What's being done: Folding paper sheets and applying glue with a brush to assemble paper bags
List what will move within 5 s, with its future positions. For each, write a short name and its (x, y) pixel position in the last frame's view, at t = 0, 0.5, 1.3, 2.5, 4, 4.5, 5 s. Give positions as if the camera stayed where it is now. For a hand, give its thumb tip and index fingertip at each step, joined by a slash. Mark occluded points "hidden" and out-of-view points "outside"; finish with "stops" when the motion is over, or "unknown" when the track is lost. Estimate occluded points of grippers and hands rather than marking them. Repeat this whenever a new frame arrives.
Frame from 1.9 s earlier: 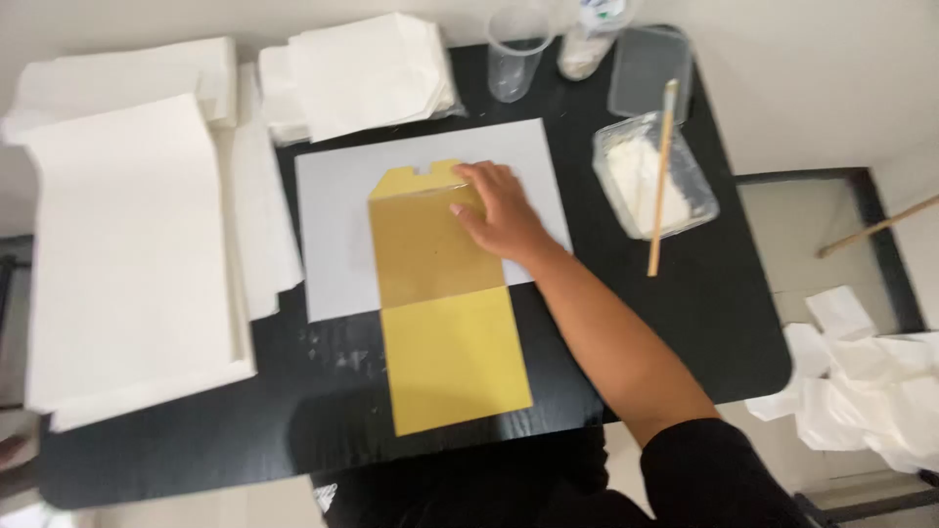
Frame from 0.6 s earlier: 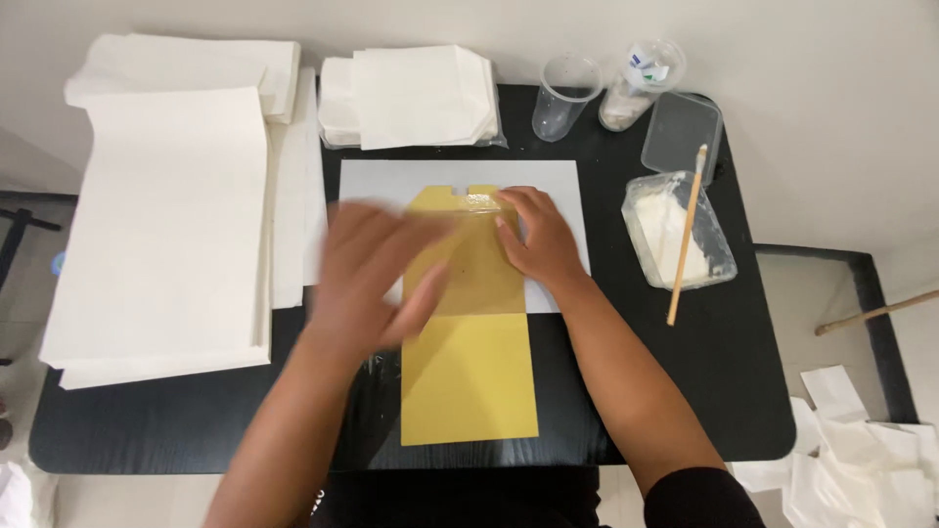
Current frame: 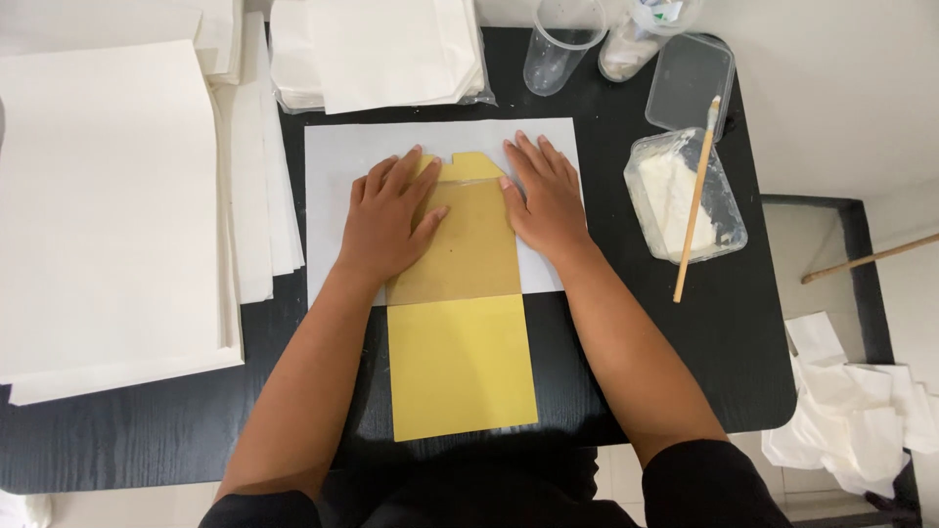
left hand: (442, 210)/(436, 166) (407, 171)/(399, 147) (409, 160)/(403, 166) (405, 161)/(400, 167) (463, 218)/(450, 172) stops
right hand: (506, 179)/(505, 146) (500, 181)/(505, 147) (501, 182)/(493, 154) (500, 180)/(492, 153) (526, 163)/(548, 135) (535, 167)/(573, 106) (555, 180)/(568, 171)

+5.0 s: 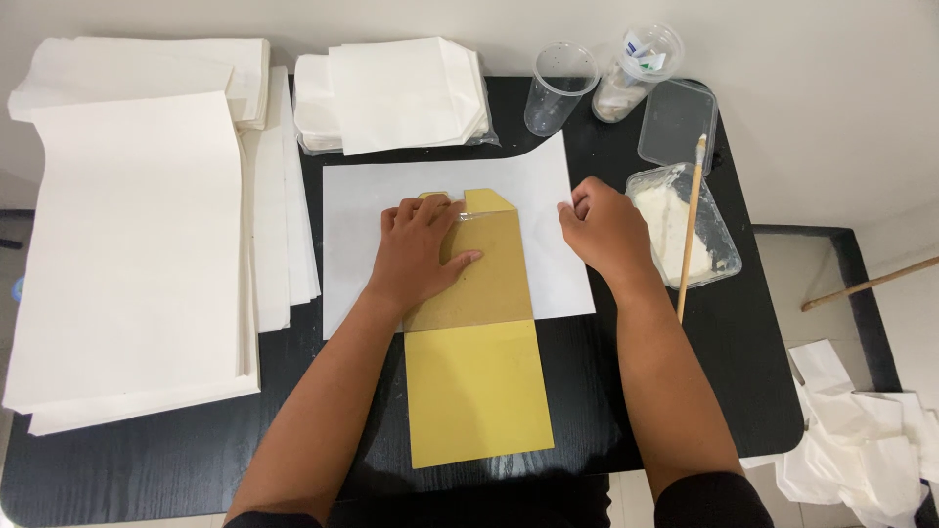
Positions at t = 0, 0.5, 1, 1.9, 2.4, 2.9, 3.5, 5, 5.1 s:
left hand: (473, 254)/(462, 207) (470, 257)/(460, 210) (452, 241)/(457, 208) (457, 242)/(460, 207) (458, 242)/(460, 212) (473, 247)/(484, 212) (522, 219)/(520, 184) (521, 235)/(521, 187) (508, 264)/(512, 214)
right hand: (559, 213)/(571, 205) (477, 215)/(487, 225) (467, 216)/(468, 225) (509, 298)/(509, 250) (518, 314)/(510, 261) (514, 316)/(507, 260) (514, 317)/(505, 259) (511, 312)/(516, 258) (511, 312)/(516, 258)

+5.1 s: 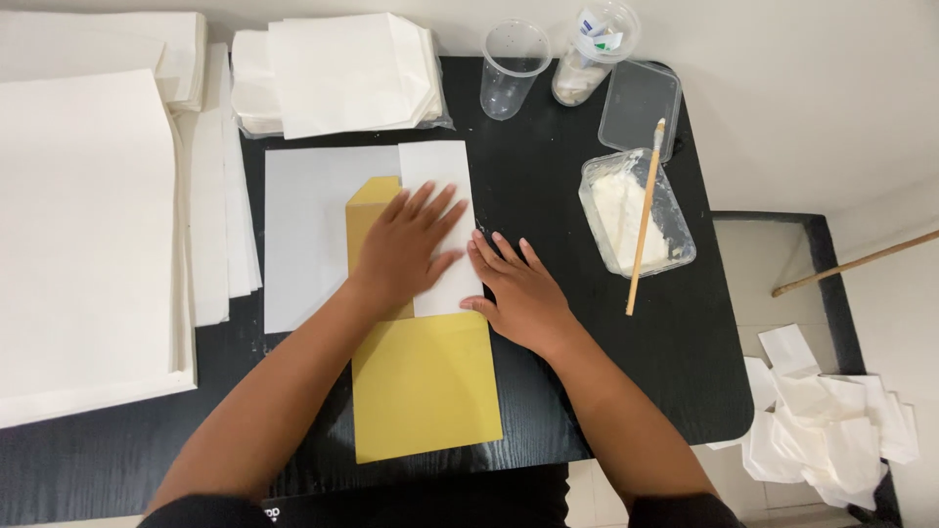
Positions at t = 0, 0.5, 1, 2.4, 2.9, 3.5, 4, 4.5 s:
left hand: (461, 254)/(465, 203) (442, 309)/(443, 250) (440, 308)/(439, 248) (320, 234)/(302, 193) (299, 231)/(216, 160) (311, 203)/(320, 240) (401, 210)/(391, 239) (406, 246)/(414, 240)
right hand: (462, 303)/(470, 247) (455, 273)/(465, 228) (440, 183)/(454, 147) (409, 214)/(416, 170) (408, 215)/(416, 171) (407, 215)/(417, 169) (417, 209)/(417, 169) (430, 210)/(420, 166)

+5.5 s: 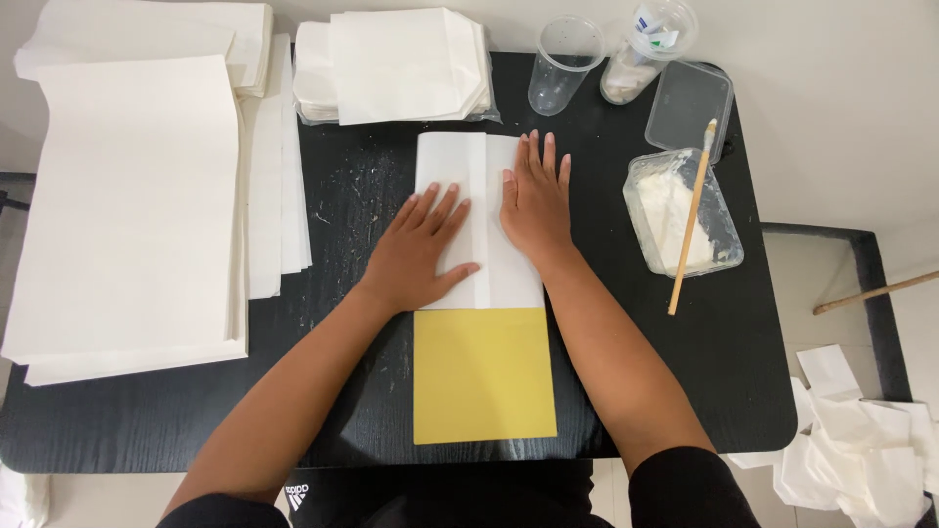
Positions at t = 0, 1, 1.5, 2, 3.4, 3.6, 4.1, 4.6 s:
yellow cardboard template: (480, 308) (511, 316) stops
white paper sheet: (478, 220) (503, 229) stops
left hand: (480, 268)/(468, 203) (510, 277)/(496, 210) (510, 278)/(496, 211) (475, 222)/(459, 162) (462, 266)/(458, 211) (460, 319)/(458, 274) (463, 221)/(455, 169) (466, 275)/(461, 215)
right hand: (508, 172)/(522, 139) (503, 227)/(505, 184) stops

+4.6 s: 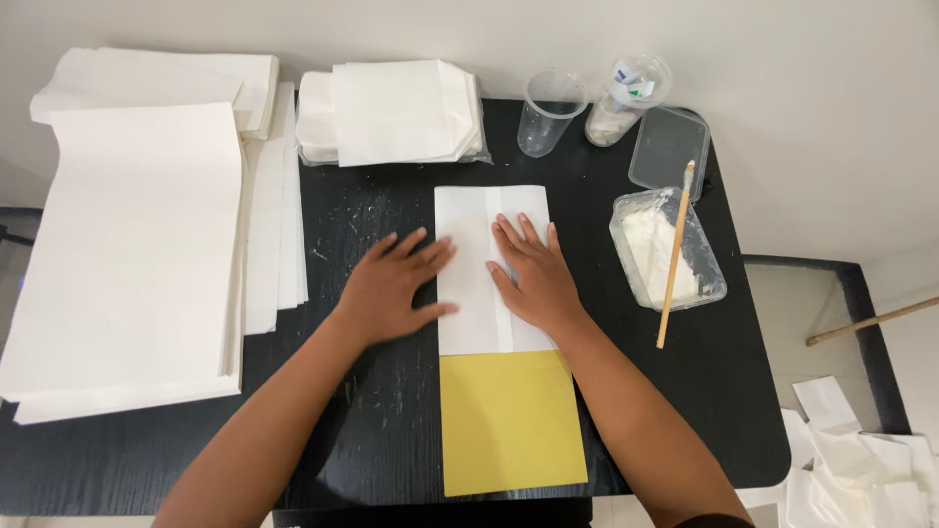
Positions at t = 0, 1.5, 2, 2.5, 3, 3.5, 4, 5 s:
wooden glue brush: (675, 255) (675, 255) (675, 255) (675, 255) (675, 255) (676, 254) (728, 250) (817, 234)
left hand: (457, 310)/(453, 253) (420, 279)/(358, 212) (377, 293)/(352, 230) (510, 318)/(500, 272) (505, 322)/(498, 273) stops
right hand: (490, 264)/(492, 226) (504, 253)/(501, 218) (503, 254)/(500, 221) (501, 254)/(498, 221) (635, 232)/(620, 219) (695, 244)/(673, 226) (722, 223)/(721, 220) (735, 241)/(739, 237)

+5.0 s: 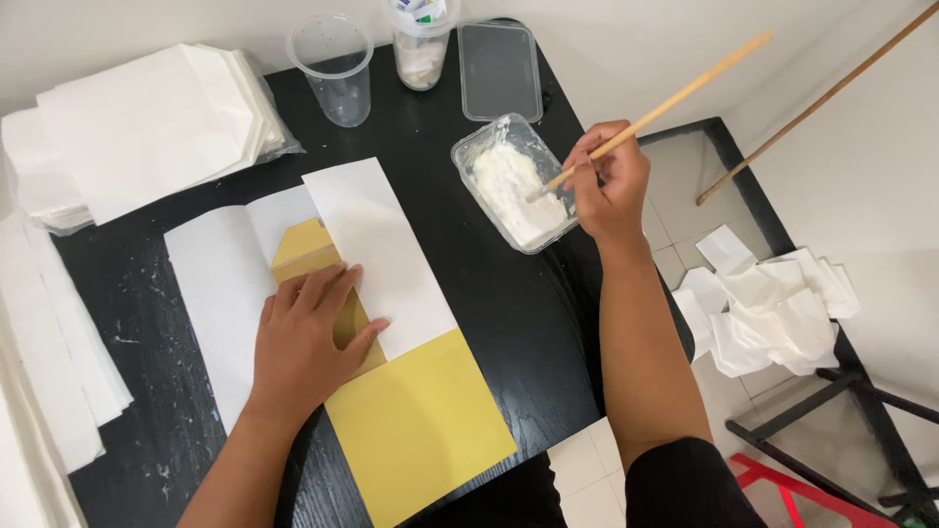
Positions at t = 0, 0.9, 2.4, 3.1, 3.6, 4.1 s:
wooden glue brush: (646, 119) (629, 105) (649, 104) (656, 116) (649, 120) (390, 145)
right hand: (578, 150)/(580, 145) (568, 150)/(566, 135) (586, 129)/(588, 119) (621, 113)/(619, 116) (638, 109)/(626, 107) (385, 137)/(382, 134)

